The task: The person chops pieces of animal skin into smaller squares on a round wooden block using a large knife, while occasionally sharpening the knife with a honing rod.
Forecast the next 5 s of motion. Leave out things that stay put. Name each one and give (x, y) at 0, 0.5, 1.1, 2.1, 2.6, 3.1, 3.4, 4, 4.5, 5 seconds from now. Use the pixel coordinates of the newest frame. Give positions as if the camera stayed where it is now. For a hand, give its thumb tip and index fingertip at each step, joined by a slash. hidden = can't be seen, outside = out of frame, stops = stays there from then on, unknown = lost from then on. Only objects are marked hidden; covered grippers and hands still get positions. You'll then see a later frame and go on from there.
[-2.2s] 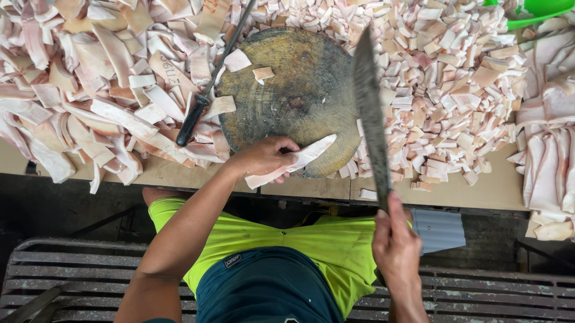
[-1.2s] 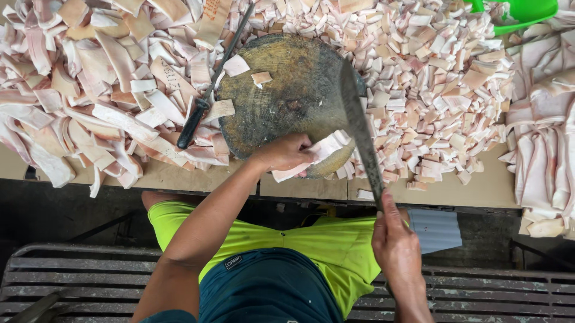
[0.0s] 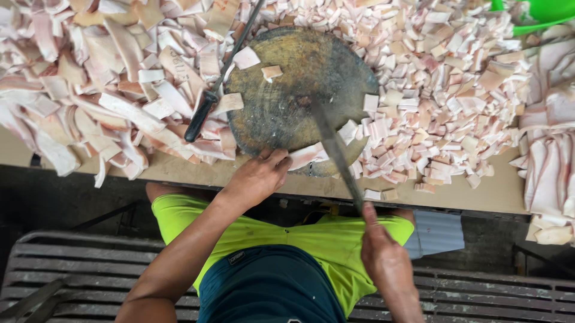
large machete-like knife: (340, 161) (332, 160) (332, 161) (320, 163) (322, 146) (343, 145) (374, 124) (388, 142) (434, 137) (414, 130)
narrow pointed skin strip: (301, 158) (301, 157) (306, 157) (309, 158) (311, 144) (321, 136) hidden hidden hidden hidden
wide skin strip with orange stamp: (222, 14) (222, 14) (222, 14) (222, 14) (222, 14) outside outside (313, 150) (313, 156) (311, 158)
left hand: (284, 177)/(287, 160) (291, 173)/(294, 163) (297, 169)/(297, 160) (306, 180)/(302, 162) (228, 98)/(219, 74) (223, 26)/outside (234, 0)/outside (296, 155)/(301, 148) (271, 185)/(276, 155) (277, 180)/(279, 156)
right hand: (369, 229)/(371, 203) (360, 227)/(363, 199) (362, 229)/(363, 204) (352, 231)/(355, 202) (359, 213)/(361, 191) (367, 209)/(371, 188) (398, 189)/(403, 165) (389, 211)/(400, 187) (407, 216)/(427, 199) (401, 222)/(416, 199)

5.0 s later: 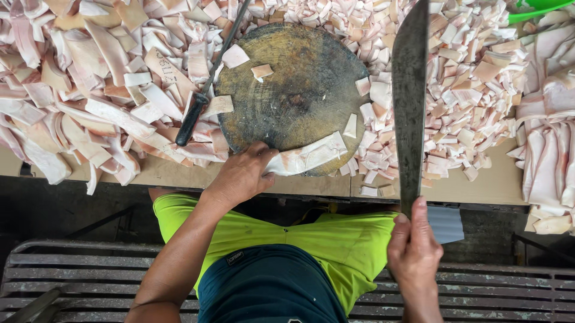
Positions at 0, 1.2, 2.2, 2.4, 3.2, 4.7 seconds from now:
large machete-like knife: (410, 126) (340, 153) (354, 148) (381, 139) (357, 149) (310, 164)
left hand: (272, 178)/(274, 153) (287, 177)/(288, 153) (300, 172)/(299, 154) (302, 170)/(300, 154) (297, 183)/(292, 161) (278, 173)/(286, 161)
right hand: (397, 218)/(412, 196) (370, 221)/(373, 198) (378, 228)/(385, 202) (372, 227)/(382, 205) (377, 228)/(382, 204) (354, 236)/(352, 210)

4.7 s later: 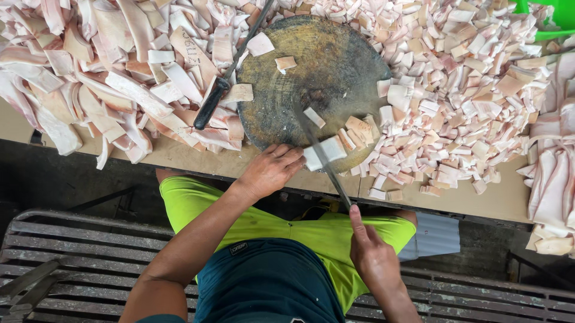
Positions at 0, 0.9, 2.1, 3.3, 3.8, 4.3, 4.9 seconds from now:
large machete-like knife: (324, 163) (327, 160) (332, 188) (371, 125) (439, 120) (315, 155) (360, 123)
black-handled honing rod: (234, 66) (234, 66) (234, 66) (225, 57) (292, 78) (340, 111) (312, 124)
wide skin strip with orange stamp: (318, 156) (315, 155) (332, 153) hidden hidden hidden hidden
left hand: (292, 170)/(301, 159) (293, 168)/(301, 158) (295, 171)/(296, 161) (209, 99)/(191, 90) (263, 165)/(266, 159) (272, 176)/(266, 173) (242, 189)/(236, 185)
right hand: (363, 238)/(364, 212) (362, 231)/(362, 205) (368, 239)/(368, 216) (342, 203)/(342, 191) (357, 202)/(362, 196) (313, 237)/(318, 229) (337, 231)/(340, 221)

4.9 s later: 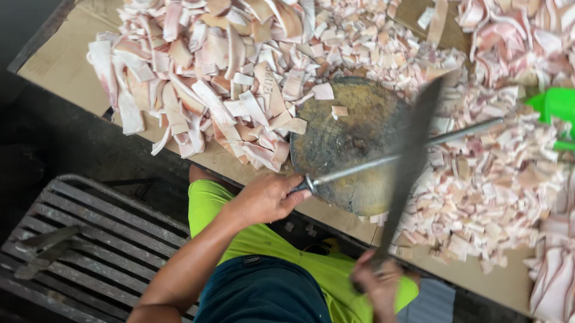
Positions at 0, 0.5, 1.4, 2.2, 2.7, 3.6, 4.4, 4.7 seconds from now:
large machete-like knife: (406, 175) (340, 209) (367, 195) (352, 163) (531, 224) (435, 161) (413, 182) (412, 182)
black-handled honing rod: (382, 161) (362, 148) (389, 174) (402, 191) (425, 215) (377, 168) (305, 105) (305, 105)
left hand: (310, 199)/(302, 195) (311, 194)/(304, 191) (331, 204)/(323, 201) (323, 227)/(322, 224) (345, 227)/(338, 220) (322, 187)/(319, 185) outside (292, 15)/outside
right hand: (363, 268)/(368, 259) (344, 257)/(351, 251) (356, 283)/(362, 277) (400, 240)/(412, 230) (401, 253)/(406, 249) (361, 236)/(362, 234) (372, 246)/(371, 251) (371, 244)/(371, 246)

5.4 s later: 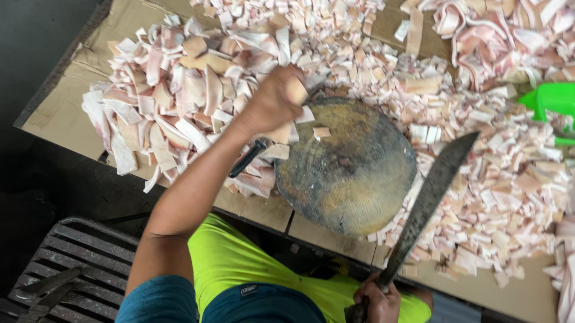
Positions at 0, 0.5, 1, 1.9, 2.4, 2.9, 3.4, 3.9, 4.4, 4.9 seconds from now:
large machete-like knife: (424, 208) (397, 217) (399, 215) (405, 207) (397, 232) (389, 224) (384, 223) (377, 222) (376, 224) (409, 223)
short pale skin strip: (284, 126) (311, 187) (314, 187) (367, 212) (367, 216) (367, 220) (365, 222) (362, 220) (362, 219) hidden
tan skin strip: (296, 92) (330, 152) (327, 156) (327, 156) (327, 156) (327, 156) (327, 156) (327, 156) (327, 156) (332, 151)
curved pink skin strip: hidden hidden (336, 187) (324, 187) stops
left hand: (299, 111)/(303, 82) (320, 172)/(317, 153) (320, 198)/(319, 183) (350, 226)/(359, 227) (343, 221)/(355, 216) (353, 227)/(360, 219) (341, 228)/(354, 223) (344, 226)/(356, 220) (344, 227)/(353, 222) (322, 167)/(316, 150)
right hand: (368, 286)/(369, 284) (375, 279)/(376, 265) (384, 270)/(380, 263) (406, 281)/(420, 262) (414, 309)/(419, 283) (404, 301)/(412, 276) (395, 302)/(404, 276) (393, 303)/(401, 277) (391, 299)/(399, 274) (420, 295)/(426, 271)

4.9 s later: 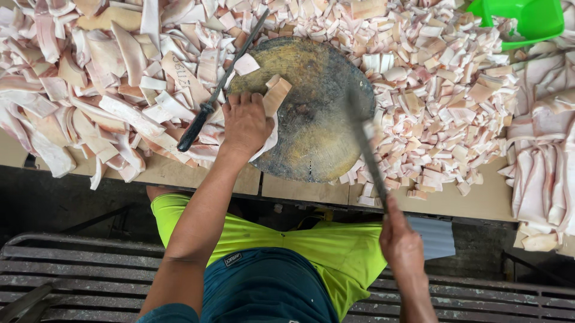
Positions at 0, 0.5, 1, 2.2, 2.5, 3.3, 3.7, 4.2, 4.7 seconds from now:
large machete-like knife: (368, 157) (384, 151) (367, 155) (381, 151) (345, 163) (324, 176) (385, 155) (402, 139) (409, 141)
tan skin strip: (272, 99) (330, 142) (332, 164) (329, 166) (326, 166) (335, 160) hidden hidden hidden
tan and pink skin strip: (257, 123) (257, 123) (257, 123) (257, 123) (257, 123) (277, 112) (282, 113) (357, 152) (358, 153)
left hand: (270, 120)/(259, 103) (307, 144)/(320, 130) (310, 186)/(320, 167) (307, 177)/(319, 170) (309, 176)/(318, 170) (264, 133)/(254, 113) (265, 126)/(264, 117) (322, 173)/(325, 155) (321, 175)/(321, 160)
right hand: (388, 221)/(391, 198) (382, 218)/(394, 196) (381, 228)/(392, 206) (388, 235)/(400, 213) (373, 236)/(374, 209) (366, 241)/(365, 215) (395, 216)/(403, 192) (397, 225)/(412, 205) (403, 232)/(417, 211)

